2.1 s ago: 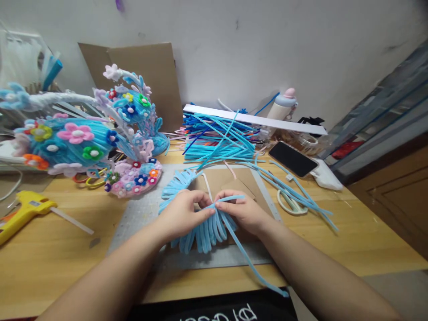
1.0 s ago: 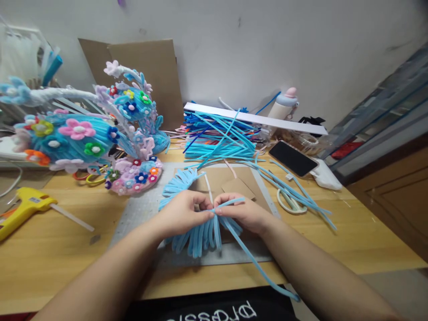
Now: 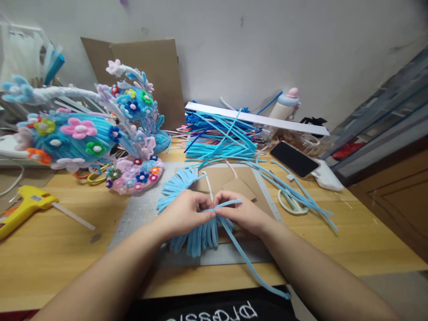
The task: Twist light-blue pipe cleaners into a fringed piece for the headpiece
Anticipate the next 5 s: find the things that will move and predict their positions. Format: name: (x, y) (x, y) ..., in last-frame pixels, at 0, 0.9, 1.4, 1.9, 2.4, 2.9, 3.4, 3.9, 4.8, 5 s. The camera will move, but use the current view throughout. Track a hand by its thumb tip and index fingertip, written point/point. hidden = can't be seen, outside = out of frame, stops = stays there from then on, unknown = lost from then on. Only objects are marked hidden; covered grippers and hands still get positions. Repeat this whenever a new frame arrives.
left hand: (217, 213)/(214, 217) (216, 213)/(214, 215) (214, 209)/(212, 213) (216, 210)/(213, 212) (213, 207)/(212, 209) (211, 210)/(208, 209) (210, 210)/(207, 210) (218, 206)/(213, 210) (219, 206)/(215, 206) (217, 206)/(213, 206)
right hand: (216, 212)/(216, 209) (218, 213)/(219, 212) (216, 212)/(217, 211) (215, 207)/(217, 206) (218, 202)/(218, 204) (212, 209)/(212, 209) (213, 206)/(214, 206) (218, 197)/(218, 200) (223, 187)/(222, 191) (225, 187)/(222, 188)

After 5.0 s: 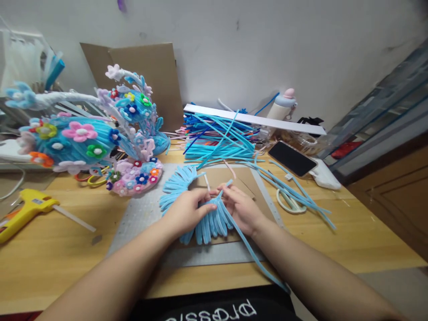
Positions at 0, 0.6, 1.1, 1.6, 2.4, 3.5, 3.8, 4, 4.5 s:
light-blue pipe cleaner fringe: (194, 210) (184, 204) (185, 204) (181, 205) (186, 202) stops
left hand: (216, 206)/(211, 206) (206, 189)/(199, 199) (202, 185)/(196, 194) (197, 181)/(192, 191) (203, 186)/(202, 193) (204, 189)/(201, 198) (203, 188)/(197, 196) (202, 186)/(196, 194) (206, 194)/(204, 199)
right hand: (223, 187)/(220, 189) (215, 213)/(214, 205) (228, 198)/(223, 191) (232, 200)/(231, 185) (224, 213)/(228, 207) (215, 216)/(216, 223) (218, 218)/(217, 221) (227, 213)/(225, 206) (220, 212)/(220, 216)

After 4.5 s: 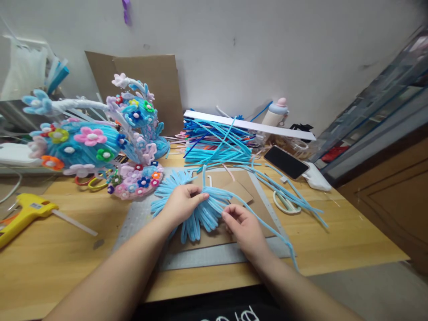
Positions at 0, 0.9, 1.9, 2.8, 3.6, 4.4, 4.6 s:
left hand: (209, 195)/(207, 201) (208, 191)/(204, 197) (208, 190)/(205, 197) (209, 191)/(205, 199) (207, 189)/(202, 193) (208, 193)/(203, 196) (209, 193)/(203, 197)
right hand: (223, 212)/(223, 216) (221, 214)/(219, 213) (221, 215)/(221, 222) (223, 211)/(221, 213) (218, 217)/(217, 221) (229, 208)/(231, 197) (230, 208)/(232, 197)

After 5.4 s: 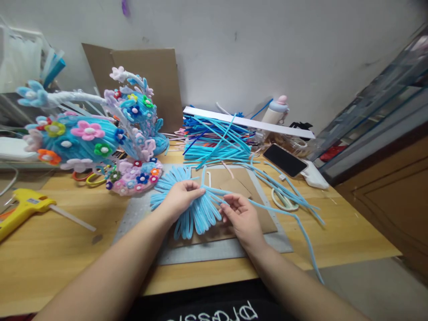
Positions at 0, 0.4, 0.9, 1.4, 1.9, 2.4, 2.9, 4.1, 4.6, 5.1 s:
left hand: (207, 190)/(201, 194) (208, 190)/(206, 188) (206, 186)/(201, 188) (206, 185)/(201, 189) (206, 185)/(201, 188) (210, 189)/(206, 190) (208, 188)/(204, 189) (204, 187)/(202, 192) (207, 190)/(206, 196) (210, 201)/(209, 199)
right hand: (222, 204)/(226, 200) (219, 213)/(216, 212) (215, 216)/(215, 218) (215, 217)/(214, 222) (214, 219)/(213, 225) (225, 204)/(225, 207) (215, 212)/(217, 213) (213, 214)/(217, 218) (250, 245)/(236, 242) (236, 192)/(239, 177)

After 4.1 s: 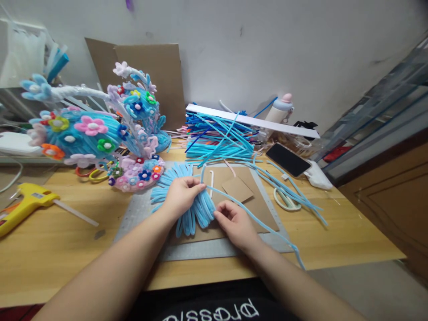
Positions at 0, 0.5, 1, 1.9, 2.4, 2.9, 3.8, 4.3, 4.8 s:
small brown cardboard square: (237, 190) (237, 190) (239, 188) (229, 202) (228, 203) (241, 197) (231, 214) (229, 200) (227, 190)
left hand: (207, 185)/(204, 190) (210, 188)/(208, 194) (212, 199)/(212, 197) (217, 201)/(215, 200) (214, 203)/(212, 204) (215, 203)/(214, 204) (215, 205)/(212, 211) (212, 196)/(207, 203) (210, 190)/(204, 196)
right hand: (215, 212)/(219, 216) (253, 244)/(238, 240) (238, 190)/(242, 176) (234, 197)/(229, 190) (233, 200)/(228, 192) (241, 190)/(236, 185) (230, 206)/(221, 197) (247, 186)/(230, 189) (227, 214)/(223, 226)

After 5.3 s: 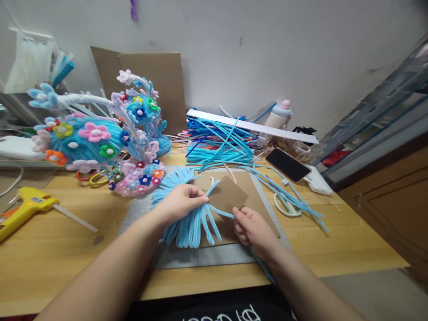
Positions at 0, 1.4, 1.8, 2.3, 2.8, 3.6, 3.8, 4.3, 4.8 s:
light-blue pipe cleaner fringe: (185, 207) (188, 206) (187, 205) (187, 205) (189, 234) (184, 226) (182, 221) (187, 214) (189, 210)
small brown cardboard square: (227, 197) (230, 201) (224, 194) (225, 195) (240, 264) (231, 225) (230, 219) (226, 203) (225, 198)
left hand: (211, 200)/(206, 206) (211, 202)/(209, 204) (209, 196)/(203, 199) (207, 197)/(201, 200) (211, 244)/(209, 242) (207, 227)/(206, 229) (207, 220)/(205, 224) (212, 209)/(207, 212) (208, 199)/(202, 203)
right hand: (233, 208)/(239, 220) (232, 215)/(241, 232) (230, 220)/(227, 230) (228, 221)/(227, 229) (215, 244)/(218, 252) (212, 220)/(209, 221) (212, 221)/(200, 216) (223, 220)/(212, 210) (230, 222)/(222, 212)

